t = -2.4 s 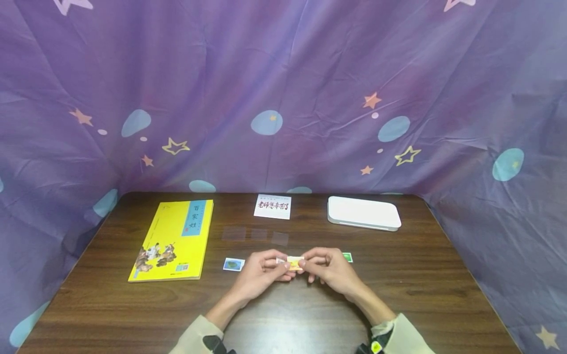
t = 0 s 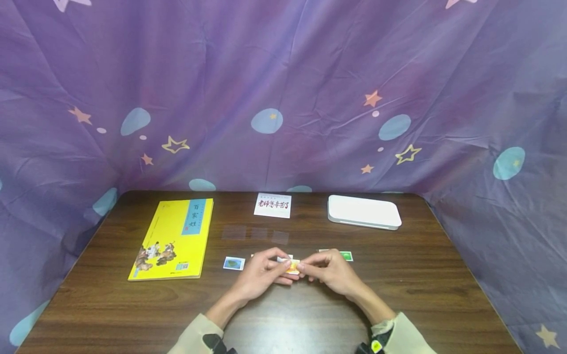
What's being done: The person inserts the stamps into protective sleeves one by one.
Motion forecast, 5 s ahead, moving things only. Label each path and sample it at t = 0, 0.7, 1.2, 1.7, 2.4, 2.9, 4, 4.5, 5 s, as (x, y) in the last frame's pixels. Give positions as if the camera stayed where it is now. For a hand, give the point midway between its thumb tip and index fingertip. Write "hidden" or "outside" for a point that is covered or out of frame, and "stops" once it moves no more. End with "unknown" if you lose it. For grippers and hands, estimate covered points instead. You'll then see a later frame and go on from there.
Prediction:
orange and yellow stamp: (293, 266) (294, 262) (306, 251) (306, 254) hidden hidden hidden hidden hidden
white, blue and green stamp: hidden hidden hidden hidden (285, 260) (283, 262) (295, 259) stops
clear plastic sleeve: (291, 266) (293, 262) (305, 251) (305, 254) hidden hidden hidden hidden hidden
clear plastic sleeve: (280, 237) (280, 237) hidden hidden (281, 239) (283, 239) (286, 263) stops
left hand: (300, 260) (300, 261) (310, 242) (311, 248) (291, 236) (292, 237) (291, 260) stops
right hand: (306, 265) (308, 256) (315, 246) (316, 249) (294, 259) (293, 260) (303, 258) stops

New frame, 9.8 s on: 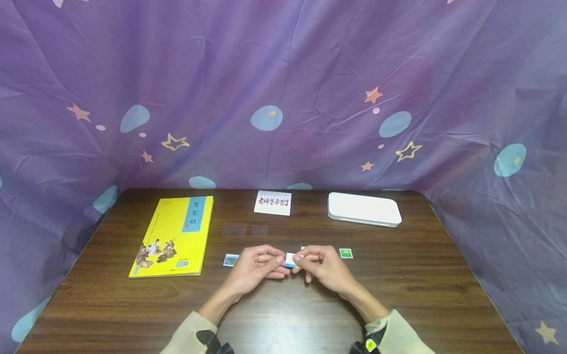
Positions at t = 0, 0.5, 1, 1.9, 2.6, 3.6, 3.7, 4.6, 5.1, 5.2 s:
left hand: (293, 257) (293, 259) (293, 259) (291, 253) (292, 257) (297, 261) (296, 256) (291, 249) (273, 237) (268, 235)
right hand: (301, 257) (300, 260) (301, 259) (301, 257) (300, 260) (298, 257) (297, 254) (297, 247) (289, 251) (282, 255)

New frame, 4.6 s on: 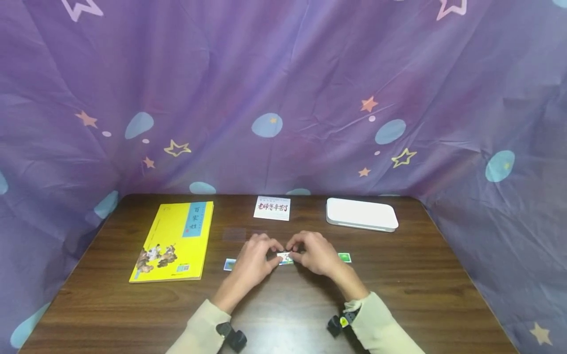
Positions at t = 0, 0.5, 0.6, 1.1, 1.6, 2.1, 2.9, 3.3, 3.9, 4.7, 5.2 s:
white stamp with brown picture: hidden (259, 262) (259, 262) (258, 262) (261, 264) (264, 265) (295, 267) (292, 268) (293, 266) (290, 269) (289, 269)
clear plastic sleeve: (260, 236) (260, 238) (258, 237) (260, 234) (257, 232) (253, 241) (276, 263) stops
left hand: (290, 253) (273, 241) (268, 239) (270, 235) (269, 231) (262, 237) (282, 258) (283, 263) stops
right hand: (296, 251) (289, 255) (281, 258) (265, 259) (267, 261) (271, 261) (302, 262) (301, 264) (300, 264) (297, 268) (297, 268)

